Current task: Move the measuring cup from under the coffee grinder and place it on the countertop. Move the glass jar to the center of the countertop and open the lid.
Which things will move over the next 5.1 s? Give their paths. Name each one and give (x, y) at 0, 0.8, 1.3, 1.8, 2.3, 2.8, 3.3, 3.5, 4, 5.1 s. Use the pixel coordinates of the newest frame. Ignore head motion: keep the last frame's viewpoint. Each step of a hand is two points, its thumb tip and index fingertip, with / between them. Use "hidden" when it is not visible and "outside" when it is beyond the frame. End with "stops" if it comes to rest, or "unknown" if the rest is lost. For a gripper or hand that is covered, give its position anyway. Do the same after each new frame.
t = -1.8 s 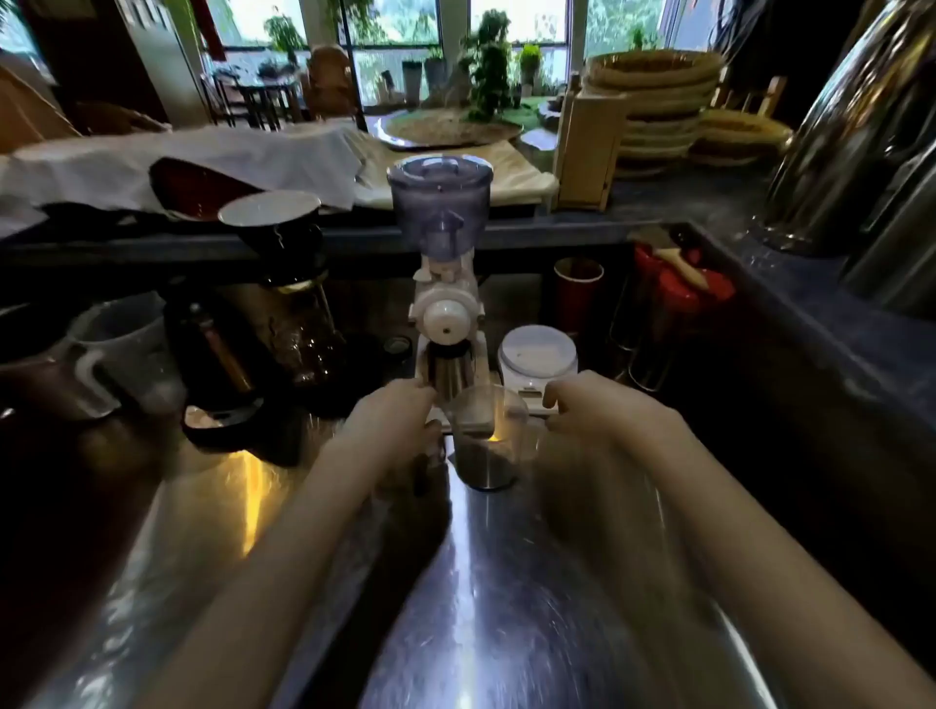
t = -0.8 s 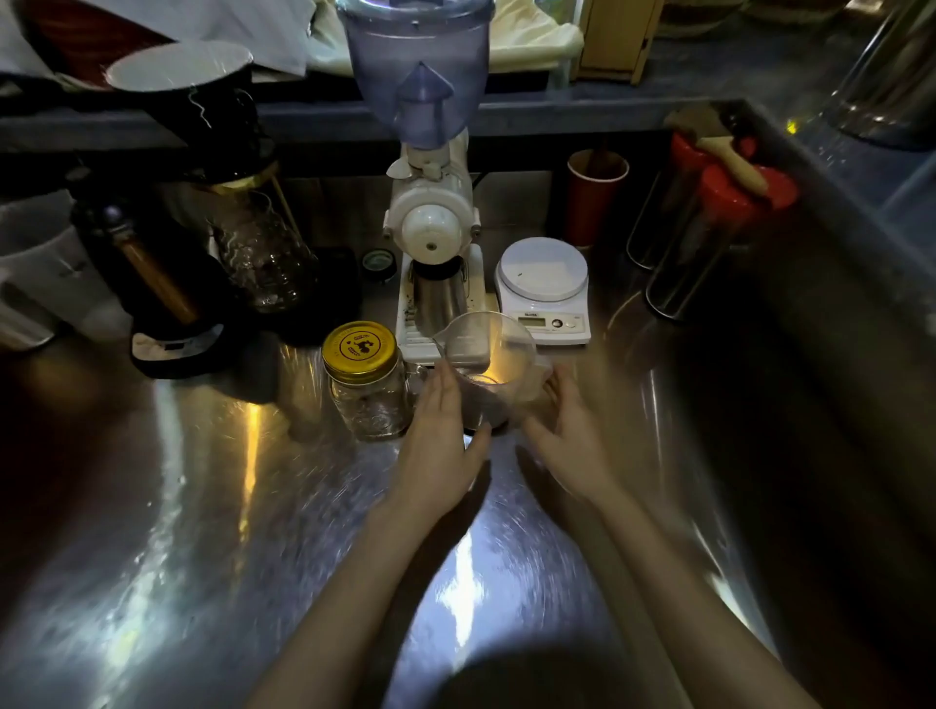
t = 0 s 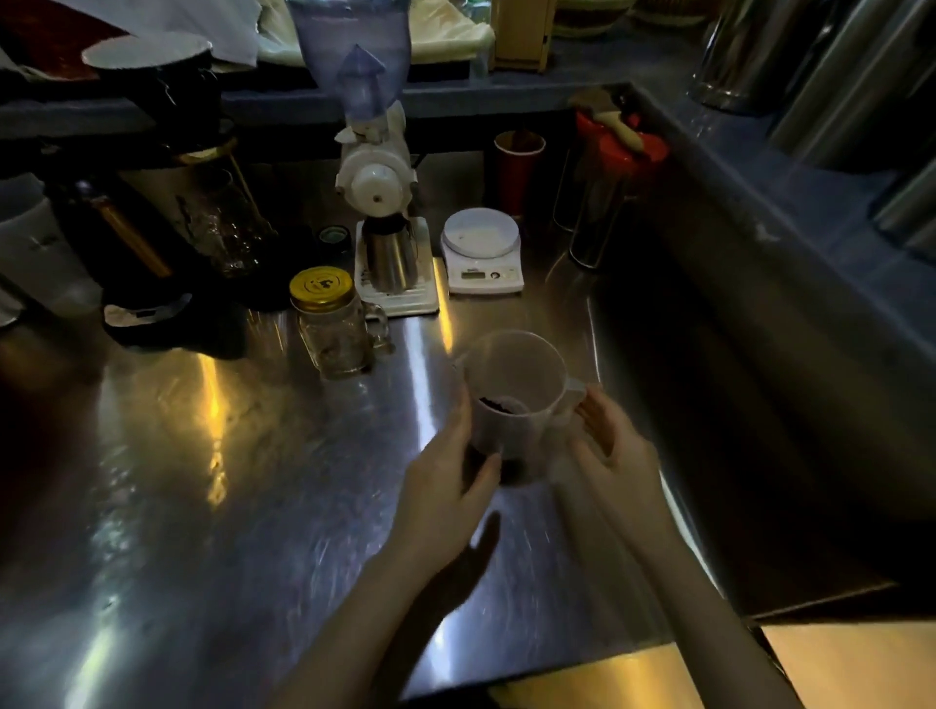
clear plastic measuring cup: (513, 395) (521, 442) stops
glass jar with handle: (333, 330) (333, 330) (333, 330) (335, 331) (337, 332) (372, 424) (395, 460) (393, 462) (383, 458) (388, 438)
gold metal jar lid: (320, 287) (320, 287) (320, 287) (324, 291) (325, 281) (360, 365) (386, 414) (383, 415) (372, 418) (431, 401)
left hand: (498, 452)/(463, 371) (468, 435)/(466, 413) (335, 338)/(313, 307) (334, 347)/(311, 314) (332, 338)/(309, 303) (361, 433)/(340, 387) (386, 477)/(364, 438) (388, 480)/(362, 434) (390, 467)/(359, 404) (392, 461)/(361, 413)
right hand: (560, 426)/(565, 395) (594, 422)/(591, 405) (428, 305)/(420, 291) (376, 315)/(380, 312) (379, 309)/(380, 303) (417, 390)/(423, 382) (440, 432)/(450, 425) (441, 436)/(446, 425) (360, 457)/(352, 383) (449, 424)/(410, 382)

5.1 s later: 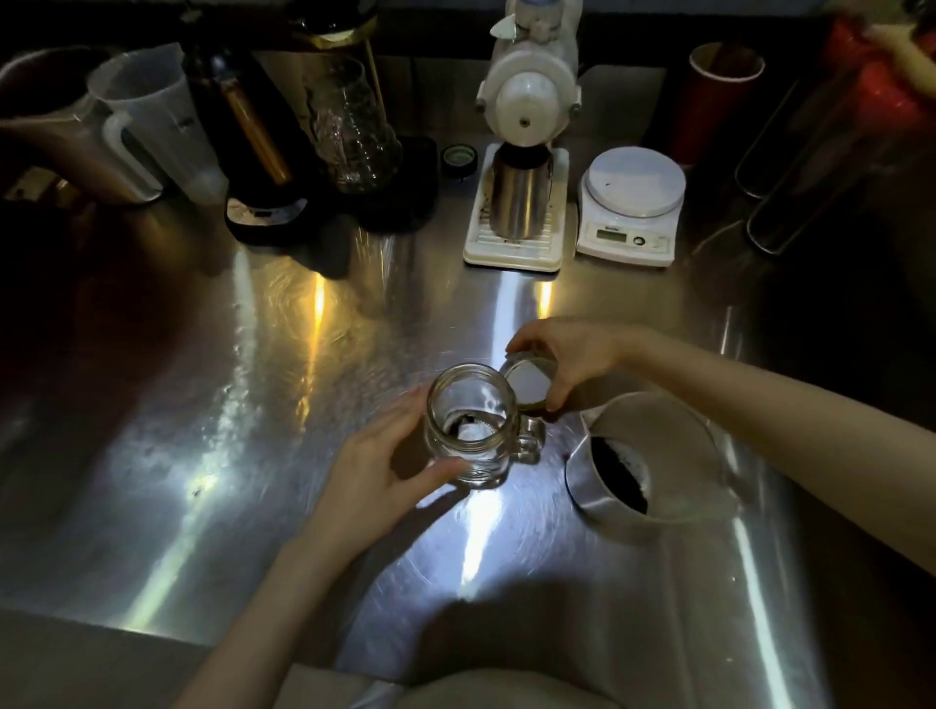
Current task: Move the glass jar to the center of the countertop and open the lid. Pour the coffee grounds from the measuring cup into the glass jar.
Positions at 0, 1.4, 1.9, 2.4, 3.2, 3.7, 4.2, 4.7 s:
clear plastic measuring cup: (643, 462) (643, 462) (643, 462) (643, 462) (643, 462) (634, 458) (603, 451) (629, 328)
glass jar with handle: (474, 428) (475, 447) (467, 458) (469, 460) (472, 469) (476, 467) (476, 465) (465, 389)
left hand: (474, 462)/(450, 385) (486, 488)/(478, 398) (425, 477)/(447, 393) (449, 484)/(431, 422) (424, 439)/(438, 418) (427, 441)/(435, 421) (427, 427)/(442, 465) (413, 328)/(426, 397)
right hand: (542, 413)/(508, 350) (482, 318)/(479, 369) (504, 338)/(512, 413) (539, 392)/(490, 394) (701, 435)/(681, 423) (705, 463)/(684, 502) (669, 447)/(663, 484) (727, 288)/(697, 302)

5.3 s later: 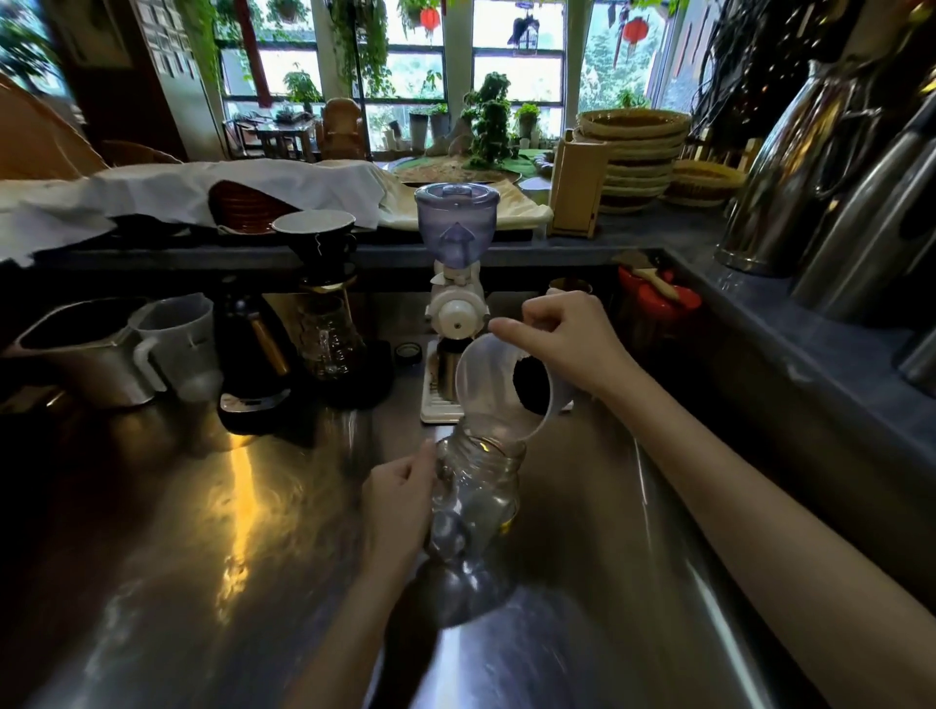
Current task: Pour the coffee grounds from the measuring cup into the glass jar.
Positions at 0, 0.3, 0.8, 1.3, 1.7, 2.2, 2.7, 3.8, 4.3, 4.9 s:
clear plastic measuring cup: (509, 386) (509, 369) (502, 371) (505, 368) (503, 367) (500, 346) (506, 337) (502, 328) (503, 338) (513, 377)
glass jar with handle: (478, 487) (483, 476) (491, 474) (490, 473) (491, 473) (491, 467) (491, 468) (486, 465) (482, 471) (479, 476)
left hand: (431, 438)/(434, 489) (441, 433)/(452, 475) (445, 438)/(457, 475) (447, 438)/(464, 467) (449, 438)/(466, 466) (448, 435)/(465, 468) (445, 438)/(458, 472) (445, 436)/(458, 468) (442, 437)/(457, 472) (439, 447)/(446, 490)
right hand: (491, 319)/(547, 346) (473, 330)/(536, 335) (456, 337)/(515, 342) (474, 317)/(512, 343) (472, 320)/(512, 346) (464, 321)/(505, 342) (461, 320)/(500, 350) (466, 336)/(504, 363) (470, 370)/(502, 385) (534, 314)/(550, 359)

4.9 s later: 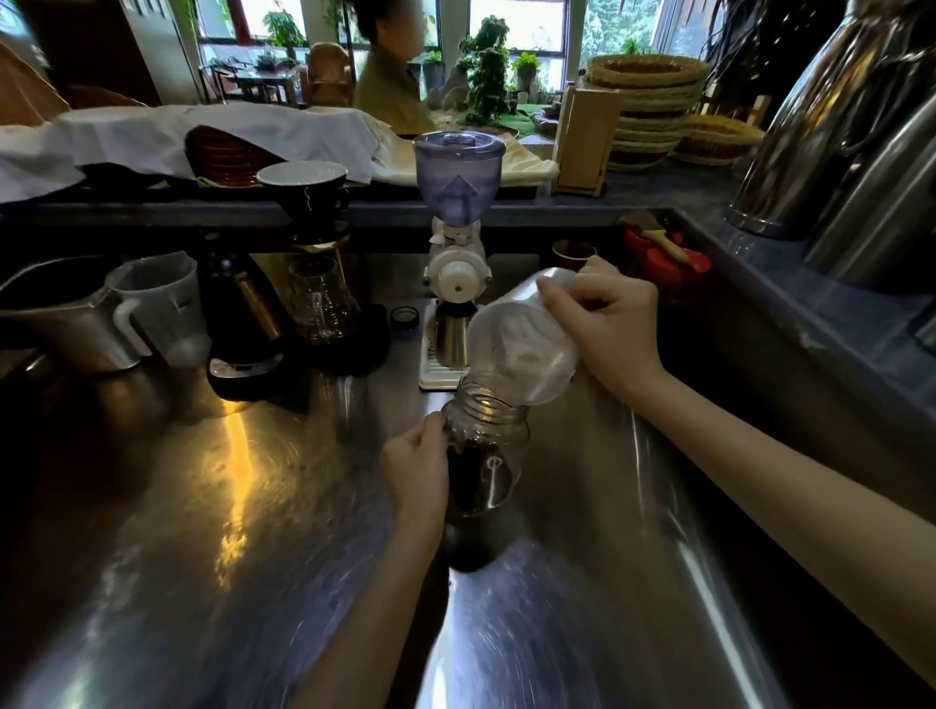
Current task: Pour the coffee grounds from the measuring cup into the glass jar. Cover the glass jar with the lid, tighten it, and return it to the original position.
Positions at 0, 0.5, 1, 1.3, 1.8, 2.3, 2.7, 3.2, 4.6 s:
clear plastic measuring cup: (525, 344) (568, 418) (563, 451) stops
glass jar with handle: (484, 446) (464, 491) (467, 514) (465, 514) (468, 510) (466, 505) (465, 509) (466, 521) (462, 525)
gold metal jar lid: hidden (499, 465) (499, 465) (499, 465) (499, 465) (494, 476) (443, 393) (465, 475) (465, 482)
left hand: (441, 416)/(450, 460) (417, 460)/(436, 475) (428, 482)/(443, 494) (415, 493)/(435, 506) (469, 535)/(447, 466) (489, 525)/(442, 460) (487, 533)/(440, 465) (485, 532)/(451, 465) (480, 537)/(447, 464)
right hand: (547, 275)/(562, 324) (607, 384)/(598, 396) (605, 430)/(599, 437) (606, 427)/(594, 436) (479, 399)/(476, 382) (461, 465)/(468, 462) (412, 379)/(432, 384) (455, 514)/(474, 461) (460, 516)/(470, 458)

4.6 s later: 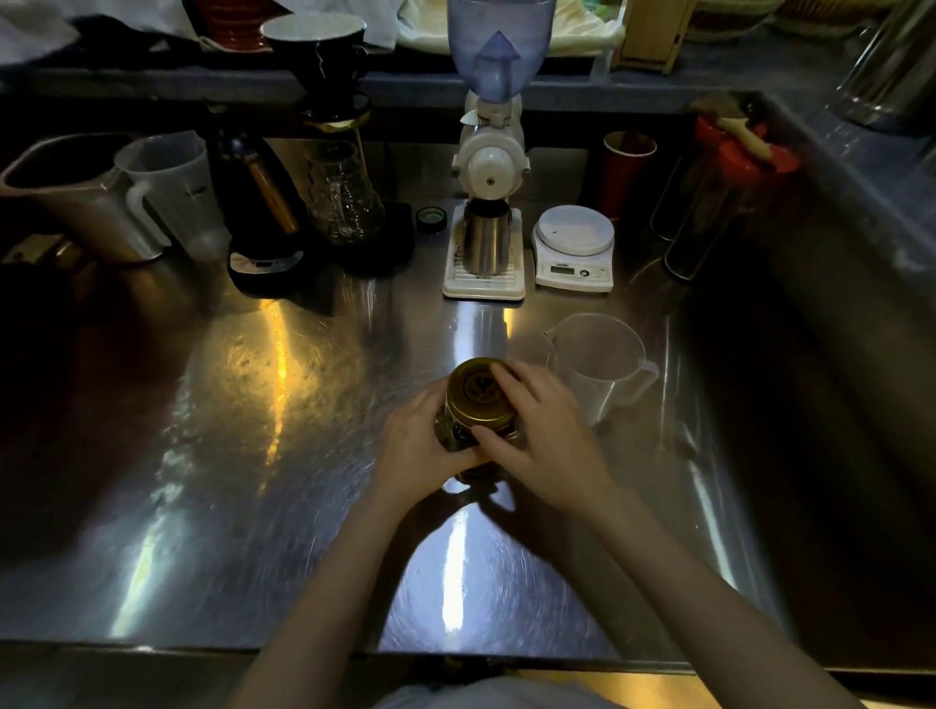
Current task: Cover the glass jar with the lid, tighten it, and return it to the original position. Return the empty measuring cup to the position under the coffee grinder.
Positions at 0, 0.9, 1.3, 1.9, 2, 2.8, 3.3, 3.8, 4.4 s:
clear plastic measuring cup: (594, 365) (594, 365) (594, 365) (594, 365) (594, 365) (594, 365) (594, 365) (594, 365) (576, 325)
glass jar with handle: (478, 433) (479, 432) (482, 433) (471, 391) (466, 363) (458, 295) stops
gold metal jar lid: (483, 390) (482, 391) (483, 393) (471, 345) (467, 315) (458, 262) (458, 253) stops
left hand: (496, 445)/(466, 373) (500, 449)/(466, 378) (479, 438)/(436, 388) (431, 360)/(429, 383) (427, 327)/(429, 350) (430, 271)/(427, 294) (425, 261)/(424, 272) (554, 380)/(538, 327) (564, 347)/(542, 302)
right hand: (475, 423)/(491, 367) (466, 427)/(475, 361) (515, 369)/(507, 389) (494, 332)/(487, 366) (490, 302)/(486, 339) (476, 251)/(475, 273) (494, 261)/(496, 275) (661, 361)/(659, 343) (607, 356)/(617, 325)

